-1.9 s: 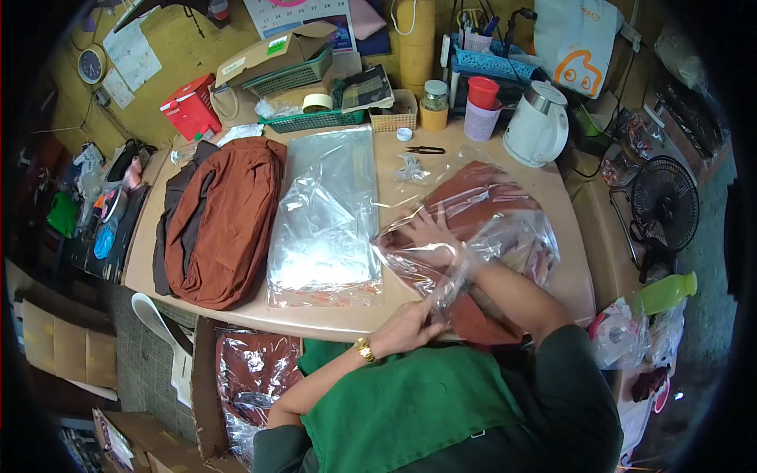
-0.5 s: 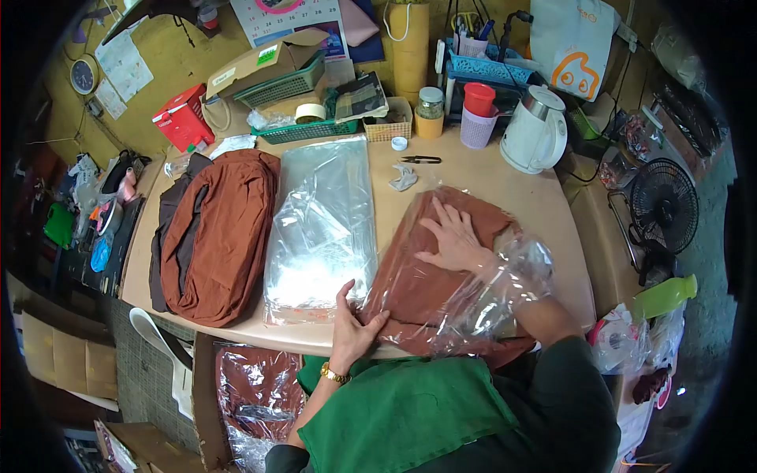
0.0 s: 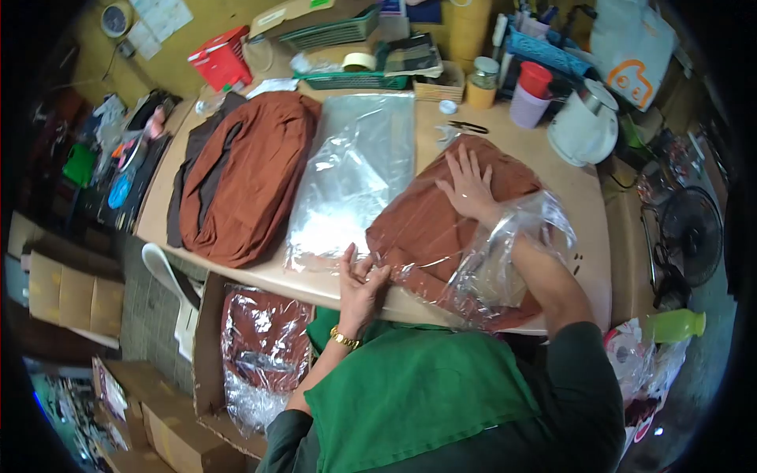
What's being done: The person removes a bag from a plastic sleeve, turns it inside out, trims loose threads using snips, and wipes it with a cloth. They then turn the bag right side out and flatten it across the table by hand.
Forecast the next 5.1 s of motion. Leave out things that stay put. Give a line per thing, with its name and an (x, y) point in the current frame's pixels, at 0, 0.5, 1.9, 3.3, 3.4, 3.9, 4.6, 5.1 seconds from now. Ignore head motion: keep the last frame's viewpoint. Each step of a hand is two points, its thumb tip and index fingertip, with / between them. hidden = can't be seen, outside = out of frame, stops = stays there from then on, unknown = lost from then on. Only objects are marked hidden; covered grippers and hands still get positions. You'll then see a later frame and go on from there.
rust-brown fabric shoulder bag: (444, 222) (450, 213) (338, 239) (370, 228) (370, 225) (387, 214) (382, 242) (369, 189)
clear plastic sleeve: (473, 236) (475, 234) (382, 242) (430, 219) (438, 223) (461, 229) (424, 241) (368, 141)
left hand: (385, 270)/(354, 244) (370, 256)/(344, 230) (264, 281)/(238, 262) (382, 240)/(353, 209) (382, 239)/(353, 209) (385, 242)/(359, 211) (365, 243)/(335, 209) (369, 261)/(383, 244)
right hand: (442, 177)/(454, 152) (382, 268)/(362, 236) (520, 267)/(513, 259) (520, 255)/(492, 253) (539, 289)/(537, 292) (373, 270)/(364, 226) (536, 189)/(534, 189) outside

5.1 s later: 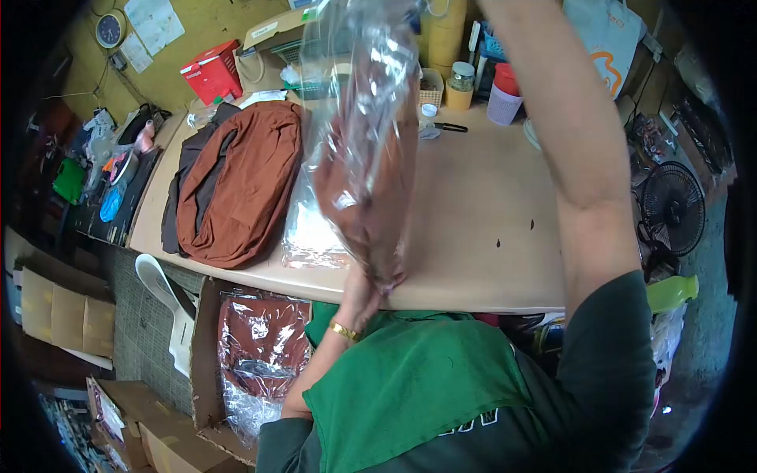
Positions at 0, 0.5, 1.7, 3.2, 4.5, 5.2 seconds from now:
rust-brown fabric shoulder bag: (367, 171) (343, 226) (356, 229) (362, 207) stops
clear plastic sleeve: (364, 130) (404, 223) (416, 224) (406, 203) (412, 216) (405, 201)
left hand: (367, 245)/(378, 232) (281, 270)/(275, 262) (377, 184)/(353, 158) (321, 136)/(309, 135) (434, 144)/(422, 103) (460, 223)/(466, 208)
right hand: outside (520, 215)/(521, 212) (528, 209)/(533, 204) (534, 184)/(544, 177) (511, 147)/(502, 145) (479, 177)/(475, 164)

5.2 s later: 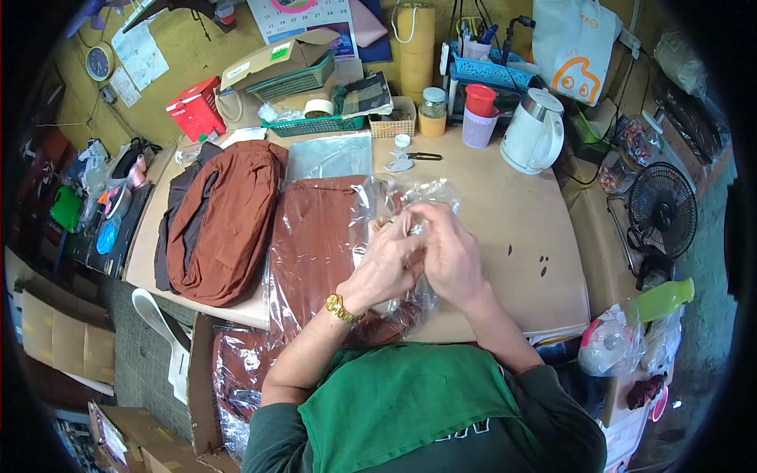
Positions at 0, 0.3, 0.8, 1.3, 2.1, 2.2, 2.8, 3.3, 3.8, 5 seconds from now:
clear plastic sleeve: (361, 248) (354, 253) (351, 254) (359, 254) (353, 253) (353, 252) (352, 251) (352, 252) (352, 252) (393, 249)
left hand: (421, 263)/(427, 247) (403, 260)/(405, 251) (412, 256)/(417, 246) (410, 267)/(408, 263) (419, 260)/(411, 254) (415, 259)/(411, 256) (402, 251)/(404, 252) (414, 260)/(413, 256) (414, 264)/(414, 254) (382, 249)/(374, 231)
right hand: (429, 221)/(424, 209) (411, 220)/(415, 207) (421, 215)/(396, 209) (441, 206)/(442, 189) (425, 232)/(423, 240) (451, 217)/(448, 220) (446, 241)/(444, 232) (418, 265)/(411, 260) (418, 251)/(416, 245) (538, 208)/(534, 208)

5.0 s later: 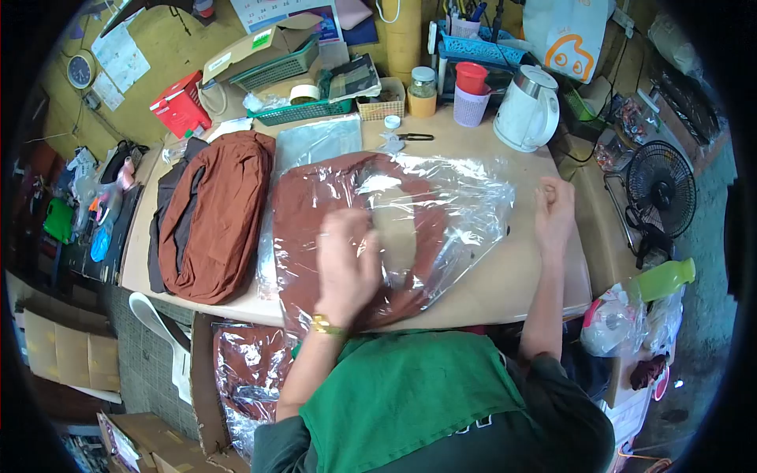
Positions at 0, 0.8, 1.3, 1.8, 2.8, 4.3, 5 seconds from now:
rust-brown fabric shoulder bag: (325, 240) (339, 238) (344, 237) (343, 235) (344, 236) (458, 226) (459, 235)
clear plastic sleeve: (388, 234) (384, 225) (392, 232) (390, 221) (380, 225) (401, 234) (404, 243)
right hand: (537, 187)/(532, 186) (451, 224)/(463, 197) (522, 212)/(521, 198) (498, 136)/(500, 137) (497, 202)/(470, 173) (436, 179)/(449, 157) (439, 172)/(452, 155)

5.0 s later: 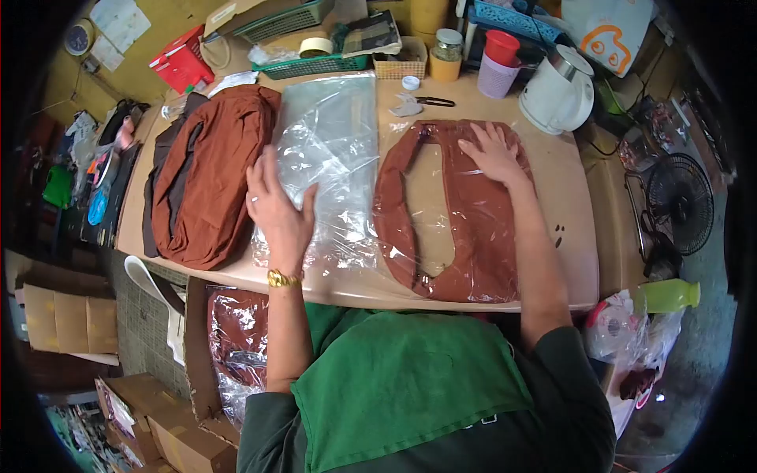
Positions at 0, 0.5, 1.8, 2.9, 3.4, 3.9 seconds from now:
rust-brown fabric shoulder bag: (473, 213) (477, 216) (474, 218) (261, 321) (234, 324) (234, 324)
clear plastic sleeve: (414, 215) (410, 215) (404, 236) (256, 353) (230, 355) (230, 355)
left hand: (314, 186)/(270, 148) (354, 190)/(334, 165) (303, 217)/(291, 217) (262, 400)/(256, 410) (193, 403)/(193, 405) (232, 209)/(223, 201)
right hand: (459, 143)/(474, 125) (405, 209)/(419, 175) (520, 251)/(513, 229) (296, 331)/(290, 319) (296, 213)/(287, 209) (442, 113)/(449, 105)

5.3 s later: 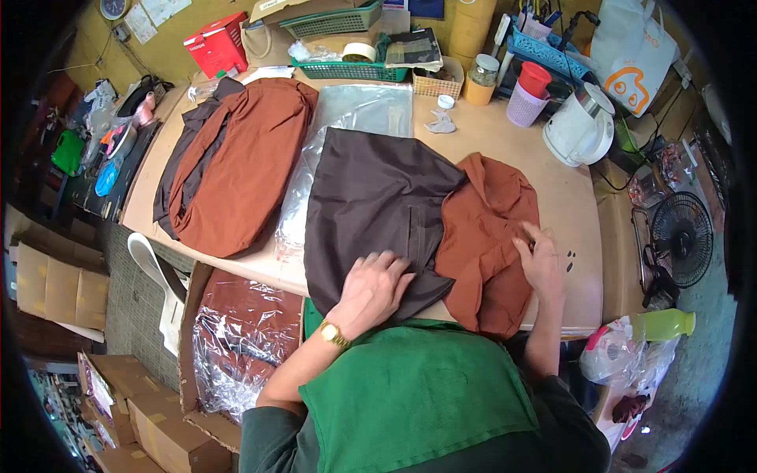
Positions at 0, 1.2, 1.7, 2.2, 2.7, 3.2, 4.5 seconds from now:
rust-brown bag with dark lining: (420, 231) (436, 255) (444, 262) stops
black thread snips: hidden hidden (447, 210) (440, 239) (441, 239) (443, 229) (452, 218)
left hand: (414, 286)/(408, 264) (365, 179)/(358, 165) (298, 217)/(306, 207) (369, 220)/(376, 221) (387, 231)/(389, 227) (375, 227)/(387, 237) (402, 246)/(389, 224)
right hand: (517, 246)/(521, 235) (446, 230)/(435, 212) (420, 216)/(428, 222) (414, 236)/(424, 238) (415, 235)/(424, 233) (416, 233)/(422, 233) (416, 217)/(426, 217)

